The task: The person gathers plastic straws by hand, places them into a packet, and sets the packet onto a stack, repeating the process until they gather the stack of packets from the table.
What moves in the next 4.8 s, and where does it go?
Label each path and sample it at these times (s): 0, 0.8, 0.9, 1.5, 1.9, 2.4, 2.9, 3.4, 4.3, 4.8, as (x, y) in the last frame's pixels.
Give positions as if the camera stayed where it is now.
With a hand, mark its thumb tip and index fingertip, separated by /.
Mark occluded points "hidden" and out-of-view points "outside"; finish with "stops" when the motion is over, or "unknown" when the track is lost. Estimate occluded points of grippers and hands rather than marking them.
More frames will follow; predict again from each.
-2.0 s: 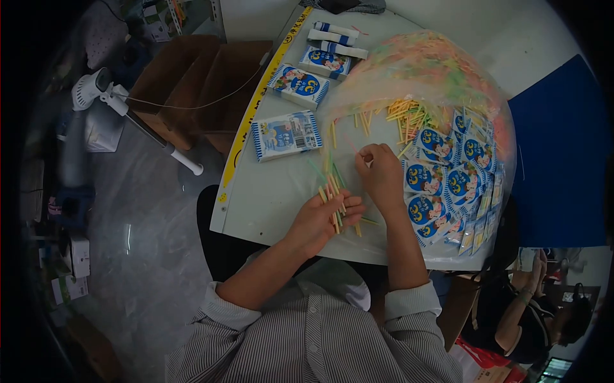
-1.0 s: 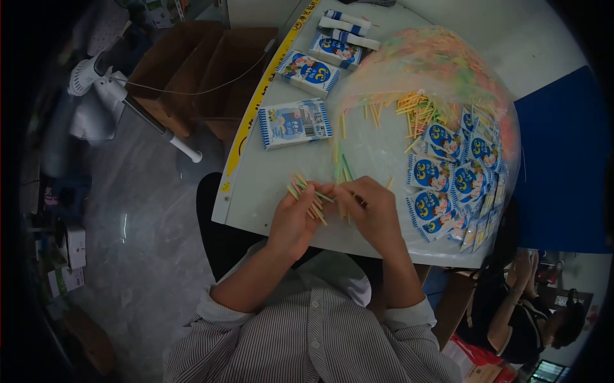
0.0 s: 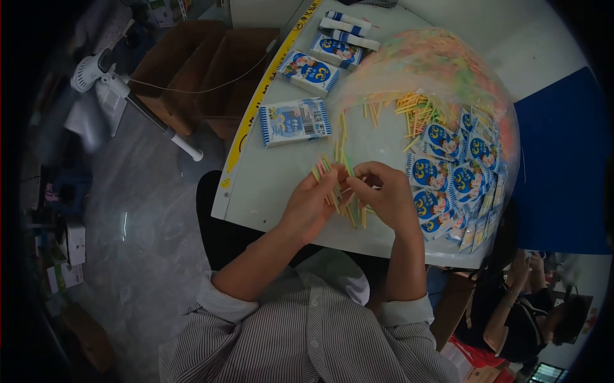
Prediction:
bundle of colored straws: (328, 182) (325, 188) (329, 189) (348, 180) (346, 169) (355, 215) (352, 204) (347, 201) (351, 205) (351, 205)
left hand: (328, 170)/(341, 169) (331, 181)/(340, 176) (335, 183)/(344, 178) (347, 167)/(360, 165) (354, 167)/(359, 155) (366, 215)/(374, 214) (360, 205)/(367, 210) (354, 206)/(356, 210) (355, 204)/(359, 216) (355, 210)/(356, 216)
right hand: (353, 180)/(355, 177) (365, 212)/(375, 211) (361, 211)/(373, 212) (367, 191)/(373, 173) (389, 190)/(360, 169) (391, 193)/(356, 190) (367, 202)/(368, 193) (365, 200)/(366, 186) (362, 201)/(363, 196) (357, 203)/(356, 193)

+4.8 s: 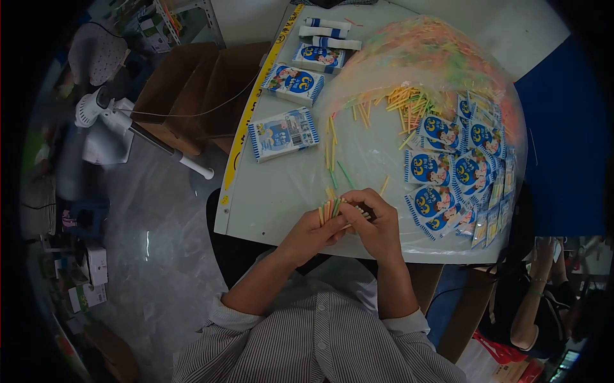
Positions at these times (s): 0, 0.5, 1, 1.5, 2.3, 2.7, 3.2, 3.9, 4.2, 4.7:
bundle of colored straws: (341, 212) (343, 212) (346, 215) (345, 219) (343, 223) (337, 233) (399, 197) (369, 202) (369, 205) (368, 212)
left hand: (345, 216)/(348, 222) (343, 213)/(350, 224) (346, 220)/(351, 228) (347, 223)/(353, 232) (347, 229)/(350, 238) (343, 244)/(347, 253) (315, 181)/(310, 164) (285, 144)/(282, 129) (288, 147)/(289, 140) (274, 134)/(279, 125)
right hand: (346, 209)/(345, 198) (346, 208)/(347, 199) (341, 212)/(342, 204) (341, 214)/(340, 205) (339, 219)/(337, 210) (338, 229)/(319, 219) (391, 188)/(379, 188) (359, 195)/(351, 199) (356, 199)/(350, 203) (362, 196)/(349, 195)

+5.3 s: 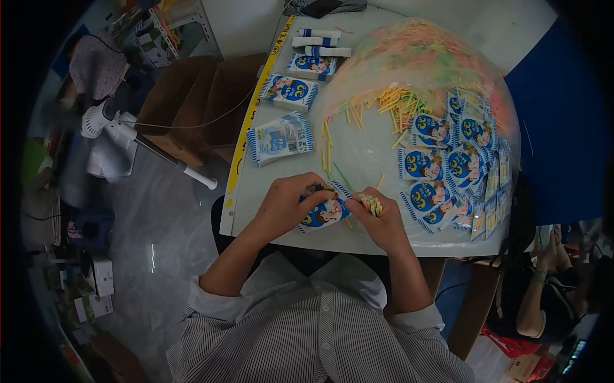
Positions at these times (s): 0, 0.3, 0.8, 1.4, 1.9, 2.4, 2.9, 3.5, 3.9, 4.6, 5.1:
bundle of colored straws: (371, 206) (378, 205) (355, 218) (352, 213) (358, 212) (367, 198) (350, 210) (341, 195) (335, 186) hidden hidden
blue and white packet: (324, 208) (331, 184) (328, 173) (333, 186) (327, 183) (325, 187) (322, 182) (322, 195) (328, 191) (342, 183) (344, 203)
left hand: (329, 200)/(326, 188) (327, 211)/(310, 195) (316, 203)/(309, 192) (321, 208)/(307, 193) (322, 209)/(306, 190) (333, 211)/(330, 196) (330, 198)/(324, 191) (344, 205)/(338, 203) (328, 188)/(328, 194) (326, 194)/(315, 177) (340, 213)/(342, 202)
right hand: (352, 201)/(353, 201) (352, 200)/(360, 199) (328, 214)/(336, 211) (326, 221)/(338, 203) (328, 222)/(335, 212) (351, 198)/(356, 195) (339, 220)/(358, 202) (358, 210)/(358, 195) (335, 203)/(332, 173) (357, 202)/(357, 188) (353, 207)/(357, 189)

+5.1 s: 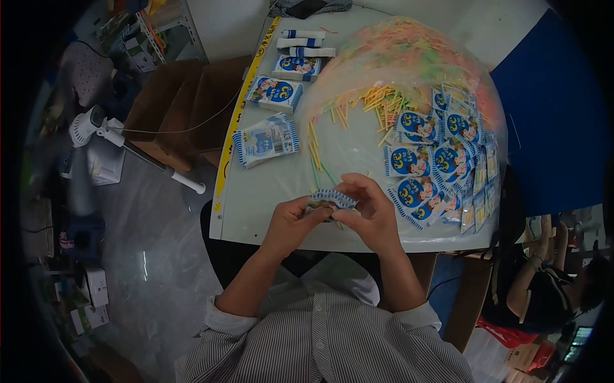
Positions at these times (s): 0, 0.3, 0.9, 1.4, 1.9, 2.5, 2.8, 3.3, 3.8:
blue and white packet: (331, 202) (333, 213) (323, 215) (315, 214) (315, 199) (343, 210) (342, 207) (380, 180) (424, 190)
left hand: (327, 212)/(330, 201) (328, 223)/(334, 203) (323, 214)/(330, 196) (323, 217)/(331, 198) (324, 210)/(325, 195) (332, 218)/(332, 208) (341, 218)/(339, 203) (379, 183)/(380, 178) (424, 195)/(423, 186)
right hand: (341, 206)/(344, 187) (334, 226)/(340, 204) (332, 222)/(332, 213) (328, 218)/(332, 209) (340, 194)/(347, 161) (349, 215)/(352, 201) (355, 225)/(361, 210) (387, 214)/(396, 200) (474, 153)/(476, 154)

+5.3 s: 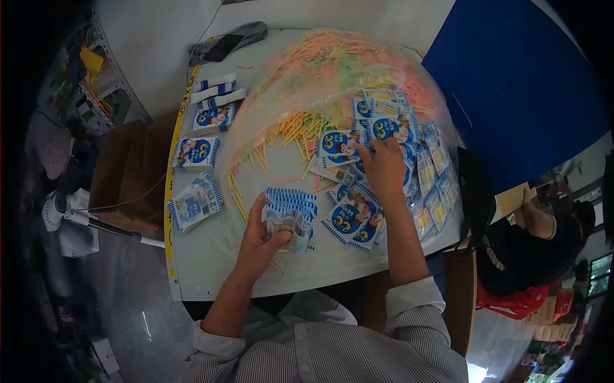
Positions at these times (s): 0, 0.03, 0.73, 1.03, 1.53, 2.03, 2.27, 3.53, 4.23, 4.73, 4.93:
stack of blue and white packets: (289, 219) (289, 220) (298, 237) (291, 227) (295, 238) (269, 223) (265, 224) (280, 249) (308, 217) (308, 229) (314, 231)
blue and white filled packet: (390, 130) (390, 130) (390, 130) (380, 135) (307, 211) hidden hidden hidden hidden hidden hidden
blue and white filled packet: (340, 144) (340, 144) (340, 144) (340, 144) (340, 144) (340, 144) (324, 154) (321, 218) hidden hidden hidden
left hand: (290, 231)/(284, 203) (289, 229)/(282, 202) (297, 259)/(297, 231) (292, 243)/(284, 209) (293, 249)/(292, 216) (265, 246)/(272, 224) (263, 244)/(271, 224) (263, 239)/(292, 221) (307, 237)/(282, 196) (309, 246)/(298, 213) (310, 249)/(302, 211)
right hand: (363, 149)/(369, 146) (364, 146)/(371, 144) (325, 220)/(325, 213) (412, 135)/(418, 132) (327, 211)/(326, 205) (351, 155)/(353, 141) (341, 160)/(336, 151) (326, 223)/(320, 225) (319, 229)/(327, 194) (360, 224)/(322, 204) (362, 218)/(325, 197)

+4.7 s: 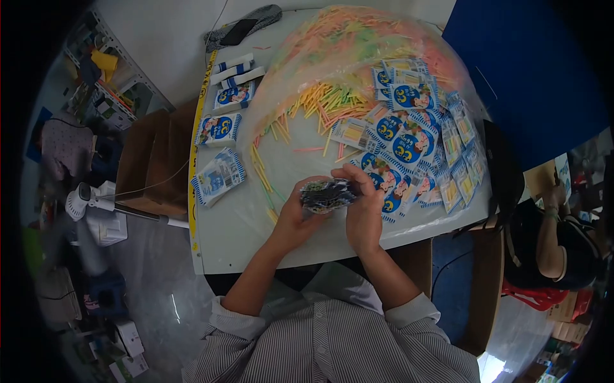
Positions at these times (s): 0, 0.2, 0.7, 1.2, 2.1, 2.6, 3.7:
stack of blue and white packets: (329, 195) (336, 197) (322, 186) (297, 177) (322, 210) (304, 192) (312, 203)
clear-backed filled packet: (351, 133) (351, 133) (351, 133) (353, 132) (317, 174) hidden hidden
blue and white filled packet: (377, 173) (377, 173) (377, 173) (377, 173) (377, 173) (377, 173) (403, 132)
left hand: (331, 214)/(320, 180) (333, 218)/(323, 178) (335, 208)/(329, 179) (314, 190)/(308, 175) (326, 224)/(323, 194) (316, 216)/(311, 175) (323, 228)/(320, 190)
right hand: (381, 188)/(342, 168) (383, 182)/(346, 162) (366, 177)/(337, 157) (360, 149)/(362, 137) (316, 171)/(316, 164) (386, 182)/(400, 165) (429, 136)/(429, 129)

